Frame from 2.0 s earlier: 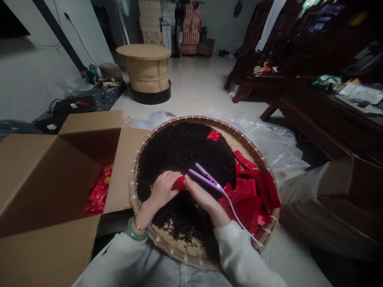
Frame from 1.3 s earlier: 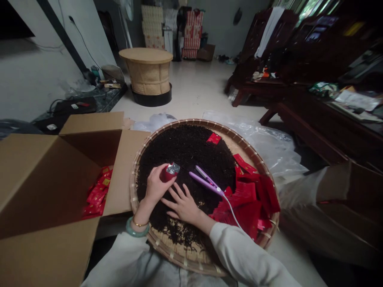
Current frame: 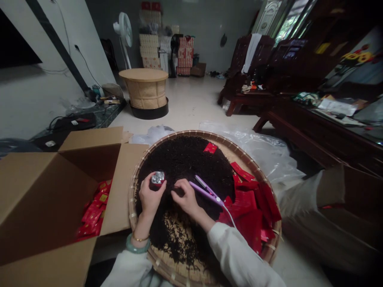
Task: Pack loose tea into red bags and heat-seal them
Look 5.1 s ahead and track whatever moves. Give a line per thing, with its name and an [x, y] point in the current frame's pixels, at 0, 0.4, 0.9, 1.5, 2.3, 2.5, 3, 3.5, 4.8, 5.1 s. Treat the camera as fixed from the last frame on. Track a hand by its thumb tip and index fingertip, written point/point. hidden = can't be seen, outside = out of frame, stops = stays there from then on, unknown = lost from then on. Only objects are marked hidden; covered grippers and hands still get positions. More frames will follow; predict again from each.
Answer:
red tea bag with gold label: [157, 181] [159, 183] [171, 185] [176, 186] [175, 186] [176, 187] [169, 185] [173, 187] [173, 188] [176, 196]
handful of loose tea leaves: [179, 192] [186, 190] [197, 181] [185, 178] [185, 178] hidden hidden hidden hidden hidden
left hand: [163, 180]/[155, 173] [165, 181]/[157, 174] [174, 187]/[172, 177] [176, 189]/[177, 178] [178, 188]/[175, 178] [178, 189]/[175, 177] [172, 184]/[166, 174] [171, 194]/[177, 178] [177, 192]/[175, 187] [180, 192]/[182, 187]
right hand: [172, 191]/[174, 190] [191, 176]/[186, 178] [203, 168]/[198, 172] [196, 165]/[189, 166] [203, 165]/[198, 166] [204, 166]/[199, 166] [180, 184]/[177, 180] [174, 194]/[172, 189] [187, 196]/[183, 183] [176, 189]/[180, 188]

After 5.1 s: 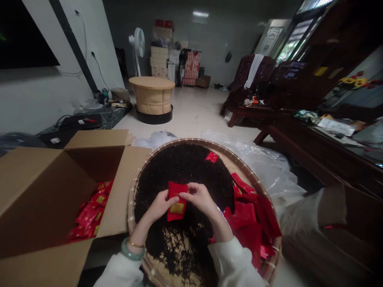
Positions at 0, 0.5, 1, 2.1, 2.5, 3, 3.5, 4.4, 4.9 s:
red tea bag with gold label: [177, 202] [180, 206] [183, 200] [185, 210] [179, 205] [176, 200] [187, 204] [182, 213] [178, 209]
purple heat sealer: [210, 206] [210, 206] [210, 206] [210, 206] [210, 206] [210, 206] [210, 206] [210, 206] [202, 191]
left hand: [181, 198]/[182, 193] [185, 201]/[184, 197] [184, 214]/[184, 208] [174, 209]/[186, 206] [178, 206]/[182, 206] [178, 202]/[180, 198] [187, 225]/[188, 213] [185, 197]/[187, 197] [189, 210]/[186, 201]
right hand: [177, 194]/[182, 194] [180, 190]/[187, 194] [195, 185]/[191, 191] [199, 209]/[194, 211] [191, 206]/[188, 205] [195, 211]/[189, 199] [189, 192]/[197, 199] [184, 195]/[188, 198] [194, 193]/[195, 185]

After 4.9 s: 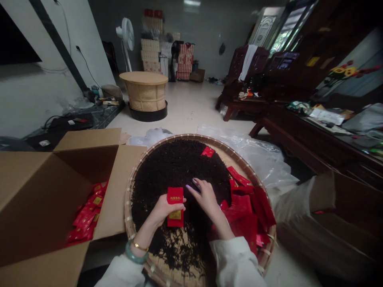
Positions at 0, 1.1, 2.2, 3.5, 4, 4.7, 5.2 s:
red tea bag with gold label: [175, 206] [178, 214] [177, 214] [172, 216] [172, 216] [173, 215] [173, 210]
purple heat sealer: [196, 188] [185, 198] [187, 195] [184, 195] [184, 195] [183, 194] [199, 185]
left hand: [186, 206]/[183, 197] [187, 214]/[188, 202] [184, 200]/[184, 192] [178, 191]/[179, 190] [178, 191]/[179, 191] [179, 193]/[179, 188] [179, 192]/[176, 193]
right hand: [190, 189]/[191, 182] [182, 205]/[182, 197] [182, 200]/[181, 194] [178, 199]/[177, 194] [179, 199]/[177, 195] [180, 198]/[178, 194] [196, 190]/[198, 182]

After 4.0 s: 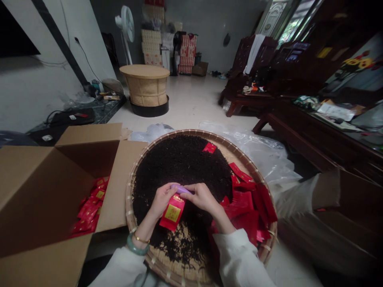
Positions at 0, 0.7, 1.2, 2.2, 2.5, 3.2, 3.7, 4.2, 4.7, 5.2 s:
red tea bag with gold label: [173, 211] [173, 210] [173, 205] [180, 209] [150, 185] hidden hidden hidden hidden hidden
purple heat sealer: [184, 191] [184, 190] [200, 181] [208, 190] stops
red tea bag with gold label: hidden hidden hidden hidden hidden hidden [237, 185] [239, 182] [186, 201] [182, 200]
red tea bag with gold label: hidden hidden hidden hidden hidden hidden [237, 185] [240, 182] [188, 202] [183, 201]
left hand: [179, 187]/[180, 186] [180, 189]/[180, 184] [179, 188]/[177, 188] [183, 192]/[179, 196] [135, 177]/[139, 179] [173, 182]/[172, 180] [176, 185]/[175, 183] [176, 184]/[175, 183] [187, 197]/[185, 194] [179, 191]/[178, 179]
right hand: [179, 195]/[178, 190] [181, 193]/[179, 190] [197, 185]/[199, 178] [183, 186]/[183, 192] [200, 177]/[192, 182] [212, 177]/[211, 174] [231, 187]/[234, 185] [242, 176]/[240, 177] [193, 193]/[193, 184] [192, 204]/[184, 203]

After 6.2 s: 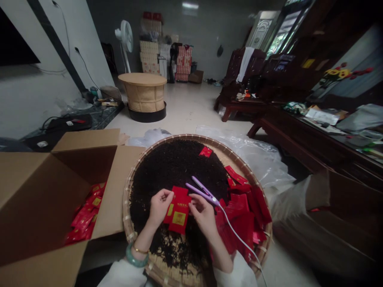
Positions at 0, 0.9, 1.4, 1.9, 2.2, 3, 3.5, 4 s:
red tea bag with gold label: [170, 211] [177, 210] [177, 213] [177, 213] [182, 199] [181, 209] [178, 198] [166, 188]
red tea bag with gold label: [180, 211] [193, 255] stops
left hand: [175, 193]/[172, 197] [177, 196]/[176, 198] [178, 198]/[178, 198] [176, 197]/[179, 199] [178, 202]/[181, 198] [175, 202]/[178, 205] [173, 205]/[181, 189] [166, 191]/[164, 178]
right hand: [190, 204]/[189, 198] [183, 199]/[181, 188] [184, 198]/[180, 193] [183, 197]/[181, 196] [191, 195]/[189, 199] [175, 219]/[169, 214] [180, 190]/[168, 196] [184, 194]/[178, 187]

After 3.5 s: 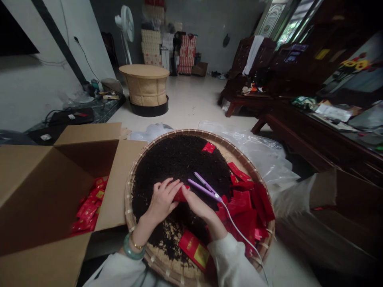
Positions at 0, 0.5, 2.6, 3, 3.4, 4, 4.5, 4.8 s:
red tea bag with gold label: [180, 194] [168, 183] [167, 182] [167, 184] [160, 182] [163, 183] [163, 183] [166, 182]
handful of loose tea leaves: hidden hidden [189, 169] [173, 172] [166, 172] hidden hidden hidden
left hand: [175, 200]/[183, 184] [168, 186]/[166, 174] [169, 185]/[165, 172] [168, 187]/[166, 173] [165, 182]/[157, 172] [166, 184]/[159, 172] [164, 186]/[160, 173] [170, 187]/[161, 172]
right hand: [182, 186]/[170, 191] [187, 190]/[180, 182] [194, 159]/[189, 160] [193, 158]/[177, 162] [172, 179]/[169, 170] [176, 176]/[170, 173] [162, 187]/[160, 177] [167, 180]/[167, 187]

